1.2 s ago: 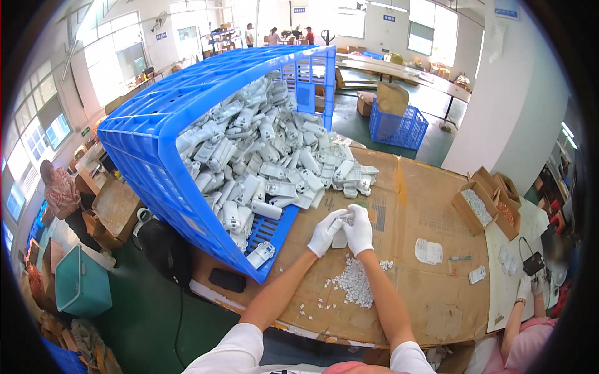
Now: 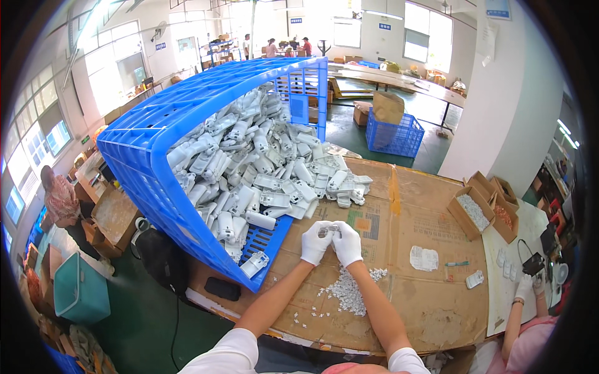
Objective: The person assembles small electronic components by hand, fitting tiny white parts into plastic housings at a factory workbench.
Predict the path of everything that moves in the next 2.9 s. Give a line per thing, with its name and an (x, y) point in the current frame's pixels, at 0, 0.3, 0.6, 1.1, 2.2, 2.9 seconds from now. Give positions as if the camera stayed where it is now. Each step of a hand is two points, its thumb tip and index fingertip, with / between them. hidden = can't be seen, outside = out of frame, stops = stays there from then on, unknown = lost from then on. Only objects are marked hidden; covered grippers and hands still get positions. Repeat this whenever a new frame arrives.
white plastic housing: (330, 233) (329, 238) (335, 227) (335, 233) (484, 268) (482, 290)
white plastic housing: (255, 264) (255, 264) (255, 264) (255, 264) (265, 248) (313, 260)
left hand: (332, 230)/(330, 223) (332, 233)/(332, 224) (335, 234)/(333, 214) (337, 236)/(335, 219) (265, 252)/(261, 241) (317, 261)/(313, 242)
right hand: (335, 231)/(335, 225) (336, 234)/(334, 226) (338, 226)/(336, 216) (337, 230)/(335, 222) (478, 258)/(482, 254) (376, 290)/(377, 289)

